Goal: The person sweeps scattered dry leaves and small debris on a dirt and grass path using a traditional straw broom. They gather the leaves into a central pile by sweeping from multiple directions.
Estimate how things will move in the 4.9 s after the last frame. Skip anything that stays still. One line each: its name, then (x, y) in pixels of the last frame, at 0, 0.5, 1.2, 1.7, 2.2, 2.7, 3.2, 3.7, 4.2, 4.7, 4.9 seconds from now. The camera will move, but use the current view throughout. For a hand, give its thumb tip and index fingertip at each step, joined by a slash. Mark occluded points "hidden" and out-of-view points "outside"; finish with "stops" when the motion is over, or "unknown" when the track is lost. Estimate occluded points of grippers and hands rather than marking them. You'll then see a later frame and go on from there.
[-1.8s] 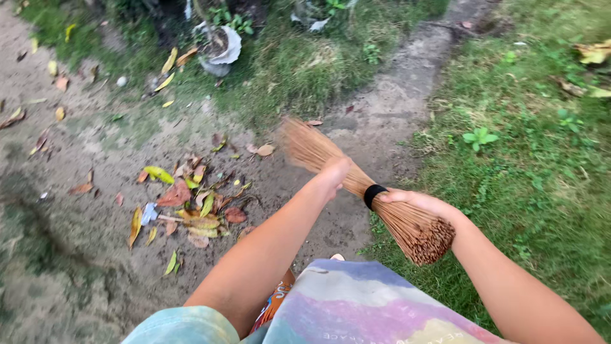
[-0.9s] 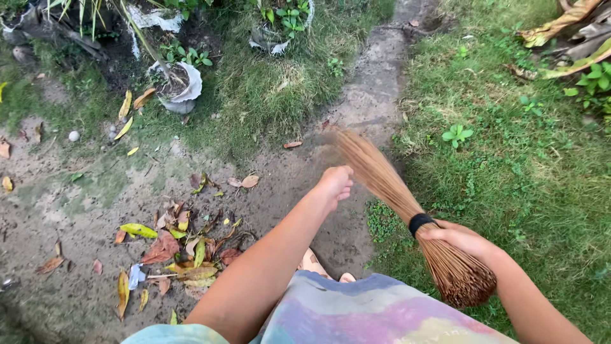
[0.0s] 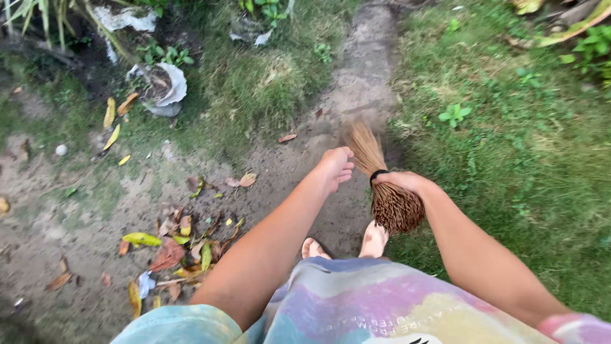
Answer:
straw broom with black band: (380, 178) (437, 142) (483, 105) (470, 111) (456, 102) (422, 132) (400, 128) (359, 154) (298, 192) (313, 173) (306, 179)
left hand: (350, 152)/(351, 156) (341, 142)/(346, 146) (388, 108)/(391, 113) (392, 122)/(396, 125) (387, 118)/(388, 122) (353, 139)/(355, 141) (349, 154)/(352, 156) (341, 168)/(345, 176) (296, 184)/(313, 187) (312, 171)/(330, 174) (304, 175)/(316, 173)
right hand: (374, 179)/(378, 190) (443, 146)/(439, 157) (498, 106)/(483, 106) (479, 108)/(477, 128) (458, 103)/(461, 118) (443, 132)/(424, 128) (404, 137)/(401, 132) (367, 154)/(365, 164) (301, 186)/(303, 199) (314, 176)/(313, 190) (307, 180)/(309, 192)

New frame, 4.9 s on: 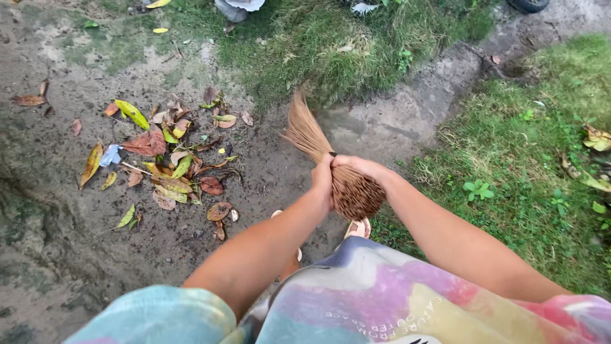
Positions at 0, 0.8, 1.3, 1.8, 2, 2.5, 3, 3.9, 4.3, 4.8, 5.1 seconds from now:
straw broom with black band: (331, 159) (445, 168) (430, 180) (402, 165) (362, 161) (298, 125) (252, 118) (231, 111) (191, 97) (187, 143) (145, 122)
pile of dry leaves: (170, 156) (170, 156) (170, 156) (170, 156) (170, 156) (170, 156) (170, 156) (170, 156) (170, 156) (170, 156) (134, 143)
left hand: (332, 154)/(342, 159) (354, 142)/(343, 149) (388, 159)/(373, 164) (386, 157)/(373, 166) (359, 151)/(354, 168) (306, 111)/(315, 125) (254, 107)/(261, 125) (231, 98)/(243, 106) (198, 91)/(199, 94) (187, 130)/(201, 140) (152, 115)/(163, 122)
right hand: (333, 160)/(327, 172) (450, 173)/(444, 180) (451, 197)/(439, 173) (407, 171)/(408, 175) (379, 163)/(372, 168) (304, 119)/(301, 130) (246, 119)/(234, 129) (235, 108)/(232, 121) (197, 98)/(194, 114) (180, 139)/(173, 155) (150, 128)/(143, 145)

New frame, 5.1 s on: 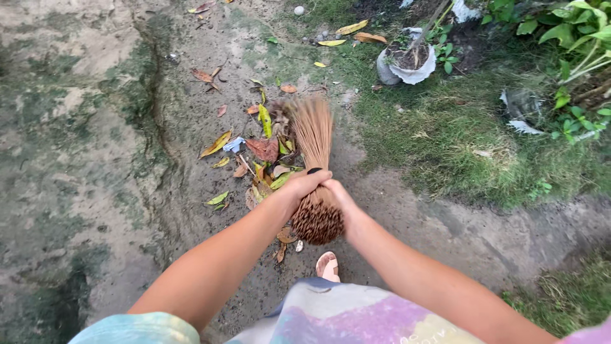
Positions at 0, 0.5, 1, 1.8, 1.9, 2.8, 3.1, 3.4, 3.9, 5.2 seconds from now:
straw broom with black band: (317, 174) (321, 187) (299, 202) (355, 186) (359, 217) (411, 259) (407, 214) (424, 296) (419, 309) (400, 242)
pile of dry leaves: (267, 158) (264, 165) (269, 158) (285, 133) (289, 135) (289, 135) (297, 133) (293, 142) stops
left hand: (327, 173)/(328, 177) (331, 176)/(332, 185) (309, 192)/(301, 197) (363, 178)/(357, 179) (360, 205)/(359, 205) (400, 251)/(408, 245) (409, 222)/(405, 216) (434, 299)/(422, 289) (426, 311)/(419, 302) (390, 235)/(395, 235)
right hand: (319, 182)/(305, 191) (323, 183)/(310, 192) (313, 197)/(308, 209) (365, 184)/(354, 190) (362, 206)/(364, 218) (406, 252)/(410, 262) (418, 225)/(402, 221) (441, 302)/(415, 294) (430, 310)/(422, 312) (397, 234)/(398, 245)

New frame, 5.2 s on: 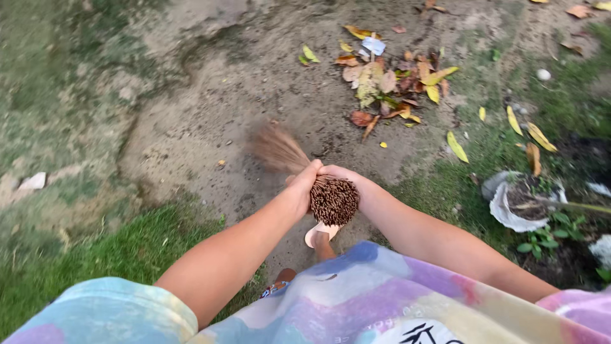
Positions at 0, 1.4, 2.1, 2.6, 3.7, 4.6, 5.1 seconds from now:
straw broom with black band: (316, 178) (288, 92) (195, 74) (208, 68) (352, 47) (289, 48) (289, 45)
pile of dry leaves: (391, 84) (366, 52) (315, 24) (315, 24) (392, 11) (377, 19) (377, 19)
white and blue wrapper: (373, 45) (373, 45) (373, 45) (373, 45) outside outside outside
left hand: (320, 163)/(322, 174) (277, 82)/(283, 99) (183, 62)/(195, 75) (215, 54)/(221, 68) (352, 34)/(355, 51) (283, 43)/(288, 53) (289, 39)/(295, 51)
right hand: (323, 171)/(312, 178) (270, 92)/(284, 101) (188, 76)/(194, 79) (215, 64)/(209, 73) (349, 51)/(341, 60) (282, 55)/(281, 58) (289, 38)/(284, 52)

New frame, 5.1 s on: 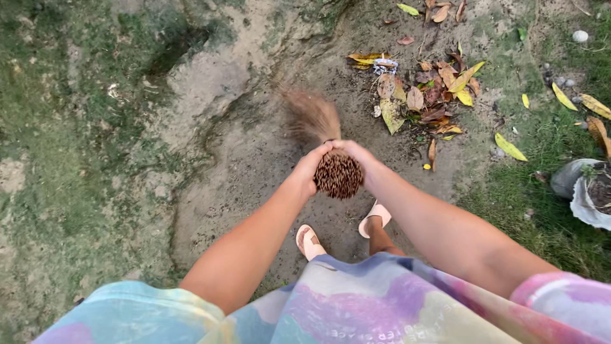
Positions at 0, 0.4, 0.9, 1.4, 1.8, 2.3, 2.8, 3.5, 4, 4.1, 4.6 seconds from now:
straw broom with black band: (330, 148) (421, 84) (400, 110) (449, 74) (417, 64) (444, 91) (506, 68) (494, 108) (514, 81) (494, 91) (494, 20)
pile of dry leaves: (423, 96) (461, 66) (468, 63) (506, 36) (488, 35) (508, 36) (485, 43) (504, 45) outside outside outside
white and blue wrapper: (385, 66) (414, 42) (437, 28) outside (473, 3) stops
left hand: (330, 143)/(337, 147) (354, 103)/(357, 109) (359, 90)/(362, 97) (376, 97)/(381, 105) (370, 84)/(368, 92) (393, 98)/(392, 105) (425, 97)/(423, 107) (435, 94)/(431, 106) (477, 81)/(461, 102) (501, 68)/(498, 109) (469, 17)/(446, 53)
right hand: (331, 144)/(326, 155) (409, 91)/(410, 98) (416, 98)/(404, 106) (446, 82)/(429, 99) (429, 57)/(427, 65) (446, 95)/(432, 111) (488, 70)/(477, 83) (505, 99)/(491, 109) (521, 91)/(496, 105) (508, 87)/(484, 98) (479, 22)/(485, 25)

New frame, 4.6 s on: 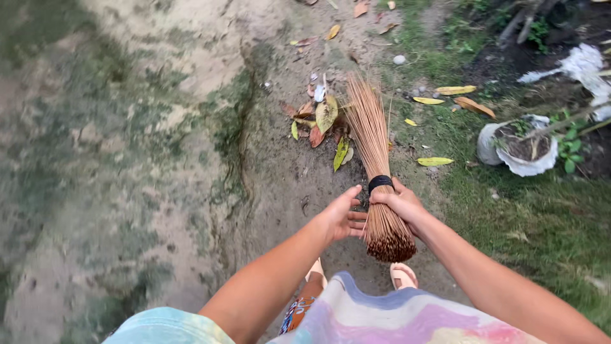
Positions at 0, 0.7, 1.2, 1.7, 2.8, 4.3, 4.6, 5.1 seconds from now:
straw broom with black band: (380, 182) (345, 200) (385, 309) (301, 210) (298, 144) (354, 142) (379, 119) (434, 146)
pile of dry leaves: (327, 122) (316, 127) (309, 152) (290, 106) (291, 76) (328, 76) (344, 68) (370, 71)
left hand: (360, 185)/(361, 202) (345, 190)/(361, 214) (380, 297)/(379, 319) (310, 209)/(319, 223) (304, 148)/(305, 147) (359, 132)/(360, 141) (385, 118)/(386, 118) (448, 135)/(444, 148)
right hand: (373, 195)/(375, 183) (344, 202)/(336, 204) (374, 301)/(365, 295) (311, 217)/(297, 215) (306, 158)/(297, 165) (357, 143)/(347, 146) (382, 134)/(379, 131) (441, 144)/(426, 148)

